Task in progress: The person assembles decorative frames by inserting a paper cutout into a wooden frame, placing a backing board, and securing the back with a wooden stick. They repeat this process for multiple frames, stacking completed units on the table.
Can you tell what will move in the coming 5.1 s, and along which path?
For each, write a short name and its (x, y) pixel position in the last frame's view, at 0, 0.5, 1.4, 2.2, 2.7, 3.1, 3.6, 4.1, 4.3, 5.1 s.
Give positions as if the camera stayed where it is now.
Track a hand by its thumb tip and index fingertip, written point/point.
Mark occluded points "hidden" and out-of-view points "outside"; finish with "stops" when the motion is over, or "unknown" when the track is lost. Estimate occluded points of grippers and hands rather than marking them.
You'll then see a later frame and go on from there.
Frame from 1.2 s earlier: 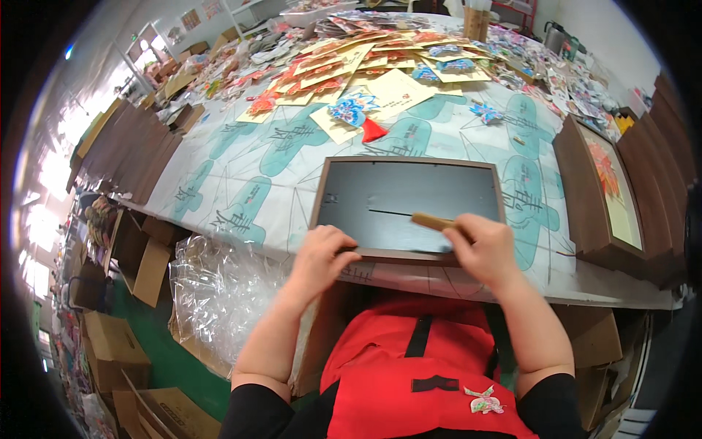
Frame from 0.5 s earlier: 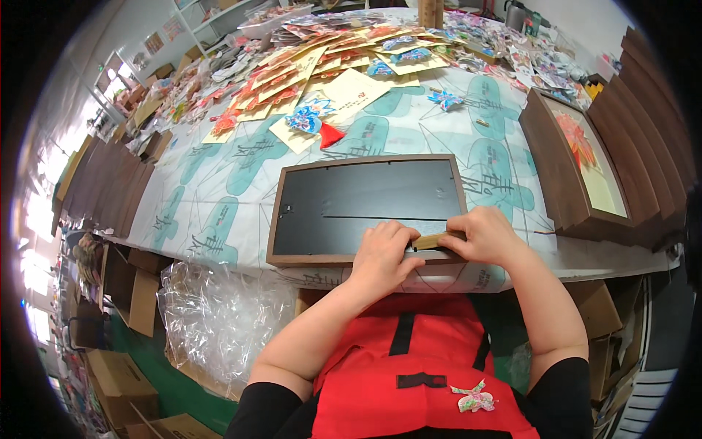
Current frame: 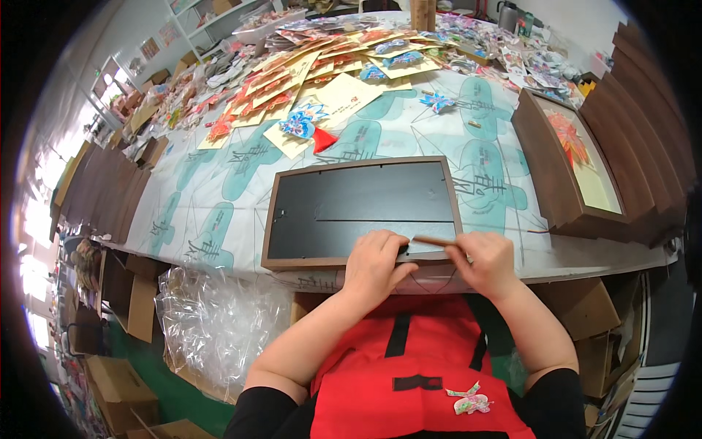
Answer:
wooden picture frame with black backing: (363, 212) (365, 221) (370, 216) (362, 211) (367, 213) (370, 213) (372, 218) (376, 215) (373, 215) (380, 217)
flat wooden stick: (441, 243) (492, 225) (336, 216) (298, 211) (354, 185) (352, 182) (411, 193) (413, 183) (434, 208) (476, 199)
left hand: (412, 260)/(405, 248) (385, 283)/(388, 272) (282, 223)/(274, 208) (287, 227)/(283, 212) (285, 228)/(282, 212) (285, 229)/(282, 212) (282, 229)/(280, 212) (282, 228)/(280, 212) (280, 230)/(279, 212) (299, 241)/(291, 225)
right hand: (449, 248)/(462, 246) (492, 233)/(496, 235) (348, 223)/(334, 210) (309, 210)/(306, 210) (369, 203)/(352, 177) (356, 192)/(350, 175) (422, 210)/(412, 187) (419, 191)/(415, 179) (441, 223)/(436, 204) (474, 216)/(479, 195)

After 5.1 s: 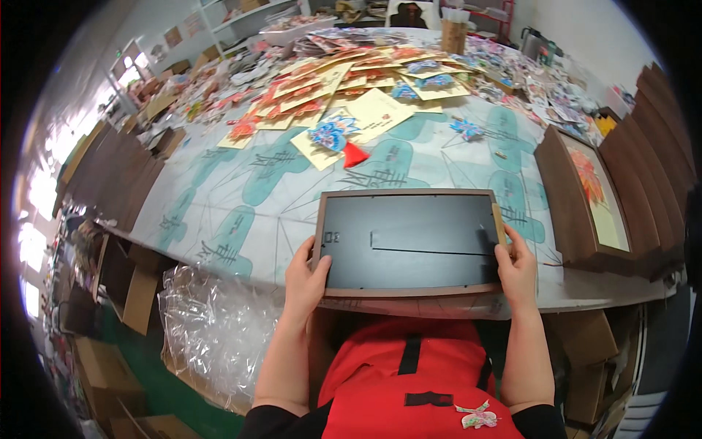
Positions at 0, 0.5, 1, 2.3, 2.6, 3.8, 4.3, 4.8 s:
wooden picture frame with black backing: (408, 241) (412, 238) (415, 235) (416, 212) (414, 213) (416, 216) stops
flat wooden stick: (500, 230) (502, 236) (505, 239) (508, 264) (506, 269) (441, 292) (468, 269) (532, 251)
left hand: (323, 257)/(315, 240) (327, 228)/(316, 216) (370, 188)/(367, 180) (464, 241)/(440, 235) (461, 235)/(446, 235) (412, 306)/(425, 278) (414, 301)/(416, 286) (366, 249)/(351, 226)
right hand: (497, 247)/(503, 226) (498, 255)/(506, 231) (494, 260)/(502, 237) (492, 279)/(495, 276) (495, 281)/(493, 280) (449, 297)/(435, 283) (481, 289)/(470, 268) (486, 249)/(488, 235)

